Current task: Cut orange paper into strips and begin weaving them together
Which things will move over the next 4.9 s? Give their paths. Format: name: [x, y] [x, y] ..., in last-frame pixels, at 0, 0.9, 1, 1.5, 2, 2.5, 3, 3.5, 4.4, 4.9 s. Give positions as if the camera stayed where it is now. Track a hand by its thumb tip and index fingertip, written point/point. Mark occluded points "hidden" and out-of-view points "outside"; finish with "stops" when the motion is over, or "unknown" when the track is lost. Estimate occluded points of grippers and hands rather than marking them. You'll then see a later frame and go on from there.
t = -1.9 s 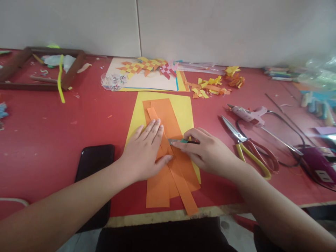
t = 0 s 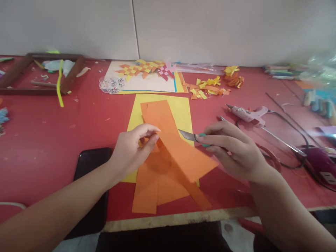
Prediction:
green and black utility knife: [209, 141] [199, 156] [199, 156] [197, 156] [196, 157] [198, 154] [195, 152] [197, 149] [199, 147] [195, 152]
long orange paper strip: [169, 149] [175, 177] [176, 179] [176, 180] [176, 180] [176, 180] [176, 180] [176, 181] [175, 153] [169, 158]
left hand: [156, 135]/[158, 134] [167, 154]/[167, 137] [174, 165]/[167, 135] [172, 170]/[165, 136] [170, 169]/[161, 134] [171, 169]/[162, 135] [171, 170]/[162, 135] [172, 170]/[162, 135] [164, 137]/[141, 114] [162, 137]/[154, 125]
right hand: [213, 145]/[199, 141] [199, 161]/[180, 167] [197, 161]/[178, 164] [196, 160]/[176, 161] [193, 162]/[174, 160] [194, 159]/[177, 158] [191, 156]/[174, 156] [195, 153]/[178, 154] [191, 151]/[181, 151] [186, 151]/[185, 142]

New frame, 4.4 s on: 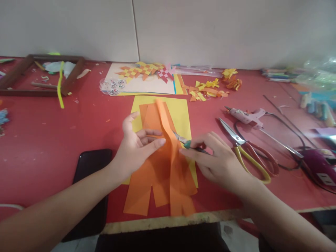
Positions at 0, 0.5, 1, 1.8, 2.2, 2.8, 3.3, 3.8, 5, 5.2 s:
green and black utility knife: [198, 148] [195, 153] [195, 153] [191, 153] [188, 158] [191, 153] [206, 141] [217, 138] stops
long orange paper strip: [175, 154] [169, 159] [169, 159] [166, 160] [165, 166] [168, 163] [161, 144] [165, 151] [172, 168] [171, 172]
left hand: [164, 139]/[141, 115] [162, 138]/[154, 126] [160, 138]/[154, 126] [170, 144]/[164, 130] [169, 141]/[163, 124] [165, 139]/[167, 133] [151, 124]/[132, 105] [170, 140]/[144, 109] [177, 155]/[168, 157] [178, 153]/[166, 156]
right hand: [191, 152]/[180, 152] [185, 152]/[185, 143] [187, 150]/[182, 146] [186, 153]/[179, 148] [182, 162]/[174, 159] [185, 155]/[179, 150] [199, 139]/[195, 134] [190, 145]/[183, 144] [180, 155]/[172, 151] [180, 153]/[174, 154]

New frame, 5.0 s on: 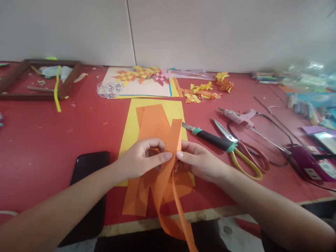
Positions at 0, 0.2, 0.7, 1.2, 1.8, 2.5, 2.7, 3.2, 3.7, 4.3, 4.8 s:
green and black utility knife: [211, 138] [211, 138] [211, 138] [211, 138] [207, 137] [208, 129] [199, 125] [193, 124] [191, 120] [137, 76] [113, 70]
long orange paper strip: [169, 169] [168, 172] [171, 179] [171, 181] [158, 173] [158, 171] [159, 171] [156, 167] [156, 166] [154, 158] [155, 152]
left hand: [173, 155]/[164, 158] [174, 153]/[162, 157] [173, 161]/[170, 166] [173, 163]/[175, 161] [151, 133]/[145, 137] [148, 127]/[140, 130] [149, 128]/[139, 130] [149, 129]/[138, 131] [149, 128]/[139, 127] [148, 125]/[142, 124] [144, 120]/[141, 121]
right hand: [175, 155]/[168, 152] [176, 153]/[170, 154] [174, 159]/[173, 162] [174, 163]/[171, 164] [196, 135]/[201, 130] [203, 114]/[199, 123] [196, 120]/[195, 120] [192, 123]/[190, 127] [190, 116]/[186, 121] [134, 81]/[137, 77] [112, 68]/[114, 63]

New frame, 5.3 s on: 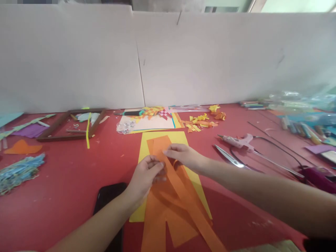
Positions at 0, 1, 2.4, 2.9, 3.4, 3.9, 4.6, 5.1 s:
long orange paper strip: [184, 196] [195, 207] [194, 210] [182, 180] [185, 192] [188, 202] [186, 214] [185, 221]
left hand: [168, 161]/[158, 162] [180, 178]/[174, 174] [169, 161]/[167, 169] [145, 145]/[142, 152] [167, 160]/[161, 154] [169, 164]/[167, 152] [175, 169]/[170, 167] [172, 171]/[168, 177]
right hand: [161, 151]/[168, 158] [172, 168]/[177, 172] [173, 168]/[175, 170] [173, 170]/[175, 172] [175, 161]/[177, 173] [172, 164]/[168, 164] [174, 164]/[177, 165] [171, 170]/[175, 173]

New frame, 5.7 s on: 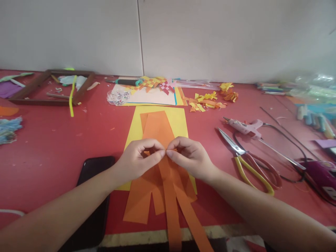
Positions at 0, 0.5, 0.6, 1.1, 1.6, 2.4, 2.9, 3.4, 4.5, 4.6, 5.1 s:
long orange paper strip: [171, 201] [173, 198] [174, 199] [176, 199] [179, 199] [181, 200] [182, 197] [182, 191] [178, 188] [180, 188] [174, 185]
long orange paper strip: hidden hidden hidden hidden hidden hidden hidden [186, 188] [176, 178] [176, 182] [177, 183]
left hand: [164, 150]/[161, 158] [164, 150]/[162, 158] [165, 150]/[161, 158] [164, 148]/[160, 156] [163, 145]/[157, 154] [163, 145]/[154, 154] [163, 144]/[152, 153] [161, 142]/[152, 152] [165, 144]/[152, 156] [165, 143]/[153, 156] [166, 149]/[158, 157]
right hand: [167, 151]/[170, 153] [168, 152]/[170, 154] [168, 151]/[170, 153] [167, 149]/[170, 151] [169, 148]/[173, 151] [171, 144]/[179, 150] [172, 146]/[179, 152] [172, 146]/[180, 153] [174, 144]/[183, 152] [174, 143]/[183, 151] [171, 147]/[179, 154]

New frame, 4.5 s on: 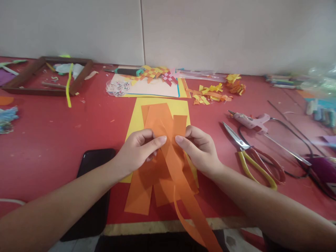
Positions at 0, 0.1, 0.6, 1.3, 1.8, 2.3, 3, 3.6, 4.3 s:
long orange paper strip: [181, 182] [182, 182] [176, 179] [174, 172] [173, 172] [171, 165] [172, 171] [180, 167] [192, 118]
long orange paper strip: [178, 172] [179, 176] [179, 177] [176, 172] [178, 173] [175, 166] [209, 132] [187, 171] [196, 127]
left hand: [168, 137]/[154, 149] [168, 136]/[154, 149] [169, 142]/[159, 150] [167, 138]/[154, 148] [167, 141]/[157, 150] [163, 135]/[152, 145] [165, 136]/[155, 146] [169, 135]/[164, 145] [153, 121]/[149, 121]
right hand: [177, 137]/[186, 146] [178, 135]/[186, 145] [174, 140]/[182, 147] [176, 140]/[180, 147] [174, 141]/[178, 150] [176, 138]/[184, 148] [197, 116]/[192, 119] [167, 140]/[177, 146] [187, 118]/[189, 113]

